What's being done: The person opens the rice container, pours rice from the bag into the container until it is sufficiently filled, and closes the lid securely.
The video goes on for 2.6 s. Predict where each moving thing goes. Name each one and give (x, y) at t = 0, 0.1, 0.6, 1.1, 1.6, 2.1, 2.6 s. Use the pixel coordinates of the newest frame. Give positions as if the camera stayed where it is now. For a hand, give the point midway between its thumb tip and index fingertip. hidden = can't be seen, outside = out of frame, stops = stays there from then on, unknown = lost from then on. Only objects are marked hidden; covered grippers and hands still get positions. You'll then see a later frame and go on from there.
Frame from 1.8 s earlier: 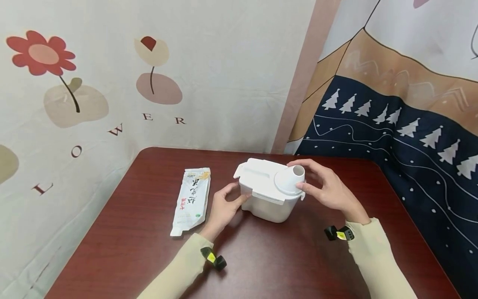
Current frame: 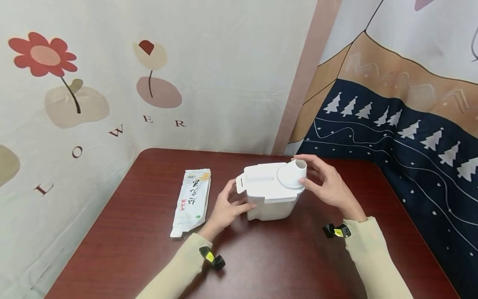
left hand: (244, 193) (244, 194) (244, 193) (233, 181) (236, 181) stops

